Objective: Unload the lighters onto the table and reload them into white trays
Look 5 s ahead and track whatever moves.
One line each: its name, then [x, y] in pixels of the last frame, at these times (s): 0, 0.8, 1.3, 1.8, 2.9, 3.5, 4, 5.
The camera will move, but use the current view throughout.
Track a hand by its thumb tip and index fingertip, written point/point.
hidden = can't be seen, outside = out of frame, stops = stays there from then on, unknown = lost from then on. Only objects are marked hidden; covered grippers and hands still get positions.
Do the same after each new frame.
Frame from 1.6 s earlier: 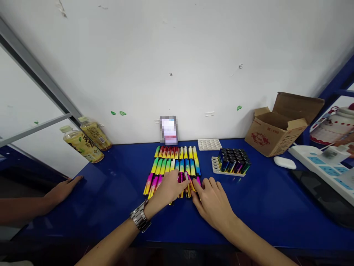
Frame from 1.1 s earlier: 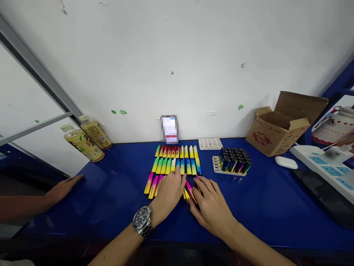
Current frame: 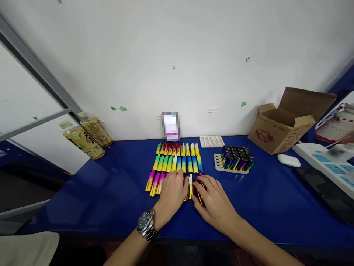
white lighter tray: [230, 166] [230, 166] [230, 166] [230, 166] [231, 163] [250, 162] stops
empty white lighter tray: [212, 141] [212, 141] [212, 141] [212, 141] [212, 141] [212, 138] [238, 132] [238, 132]
bunch of blue-gold lighters: hidden hidden hidden [224, 154] [211, 145] [194, 153] [203, 150] [210, 147]
left hand: [185, 175]/[182, 178] [190, 196]/[190, 173] [208, 178]/[205, 158] [235, 169]/[231, 148] [214, 138]/[210, 135] [197, 145]/[194, 143] [209, 144]/[206, 141] [215, 141]/[210, 140]
right hand: [195, 194]/[192, 184] [186, 196]/[190, 167] [234, 169]/[232, 163] [232, 164]/[232, 145] [234, 165]/[233, 144] [208, 150]/[205, 141] [208, 142]/[207, 149] [217, 146]/[212, 145]

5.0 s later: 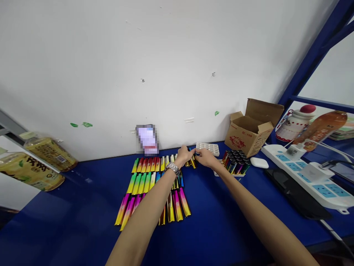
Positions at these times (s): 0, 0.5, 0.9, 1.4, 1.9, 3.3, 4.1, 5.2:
bunch of blue-gold lighters: [191, 158] [193, 160] [190, 156] [187, 156] [184, 159] [188, 158] [193, 158] [192, 157]
left hand: [196, 152]/[190, 152] [191, 148]/[188, 149] [185, 151]/[186, 150] [181, 151]/[181, 150] [155, 138]/[155, 138] [185, 169]/[187, 150] [195, 163]/[194, 151] [241, 168]/[233, 151]
right hand: [198, 156]/[193, 156] [199, 155]/[199, 154] [193, 159]/[192, 157] [193, 155]/[192, 155] [190, 156]/[189, 151] [190, 164]/[194, 157] [196, 160]/[198, 156] [203, 171]/[202, 162]

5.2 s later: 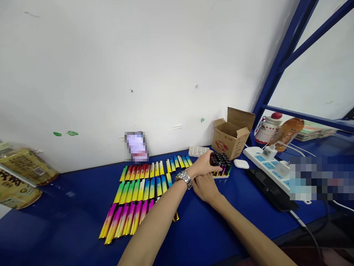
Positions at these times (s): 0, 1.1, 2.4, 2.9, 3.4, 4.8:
bunch of blue and red lighters: [212, 160] [216, 161] [214, 154] [216, 157] [212, 149] [183, 184]
left hand: [224, 170]/[218, 155] [221, 174]/[216, 161] [216, 159]/[218, 149] [217, 164]/[218, 158] [213, 149]/[211, 145] [185, 171]/[180, 173]
right hand: [191, 175]/[191, 167] [191, 179]/[190, 168] [191, 177]/[190, 169] [190, 178]/[189, 168] [192, 177]/[191, 168] [188, 181]/[187, 177]

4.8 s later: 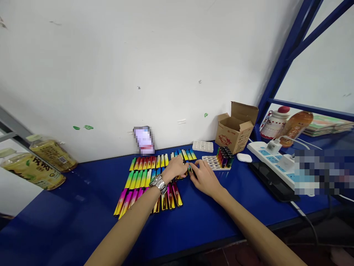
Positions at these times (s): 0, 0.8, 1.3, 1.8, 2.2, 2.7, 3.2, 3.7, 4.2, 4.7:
left hand: [189, 163]/[183, 165] [178, 161]/[178, 161] [189, 169]/[186, 166] [180, 182]/[189, 169] [188, 179]/[189, 166] [214, 158]/[208, 150] [230, 164]/[226, 151] [230, 160]/[225, 147] [221, 155]/[222, 154] [223, 166]/[219, 155]
right hand: [191, 171]/[190, 168] [193, 170]/[193, 169] [196, 176]/[193, 169] [193, 173]/[188, 165] [207, 161]/[205, 156] [227, 163]/[226, 143] [222, 166]/[223, 147] stops

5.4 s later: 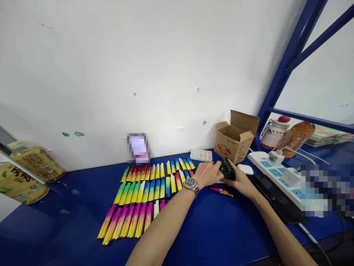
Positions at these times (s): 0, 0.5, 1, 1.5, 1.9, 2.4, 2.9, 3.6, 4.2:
bunch of mostly red-gold lighters: hidden hidden [195, 170] [173, 211] [176, 217] [174, 202] [173, 216] [177, 210] hidden
pink-gold lighter: [221, 191] [221, 191] [220, 193] [192, 207] [187, 208] stops
green-gold lighter: hidden hidden [199, 167] [183, 203] [197, 199] [192, 203] [188, 207] stops
left hand: [219, 172]/[218, 167] [214, 170]/[215, 171] [195, 167]/[197, 171] [178, 195]/[178, 200] [184, 197]/[183, 201] [181, 205]/[181, 208] [181, 193]/[178, 201] [190, 224]/[183, 204] [176, 209]/[180, 217]
right hand: [222, 178]/[222, 157] [220, 176]/[226, 156] [223, 196]/[222, 196] [193, 199]/[191, 210] [195, 195]/[197, 205] [192, 202]/[193, 204] [192, 202]/[193, 211] [203, 197]/[203, 201] [200, 202]/[200, 206]

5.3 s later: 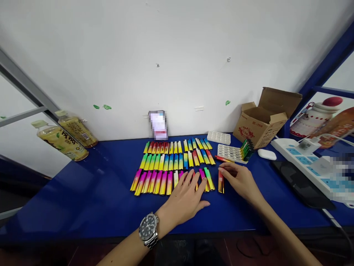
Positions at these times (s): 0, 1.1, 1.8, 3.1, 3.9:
red-gold lighter: [221, 180] hidden [211, 177] [211, 177] hidden
red-gold lighter: [224, 160] [224, 160] [221, 179] stops
bunch of green lighters: [247, 149] [247, 149] [247, 149] [246, 147] [250, 143]
left hand: [210, 205]/[206, 180] [191, 197]/[187, 168] [199, 197]/[200, 174] [215, 191]/[217, 170] [235, 166]/[232, 159]
right hand: [218, 168]/[219, 168] [199, 176]/[198, 163] [221, 180]/[218, 174] [234, 148]/[239, 143] [238, 142]/[243, 138]

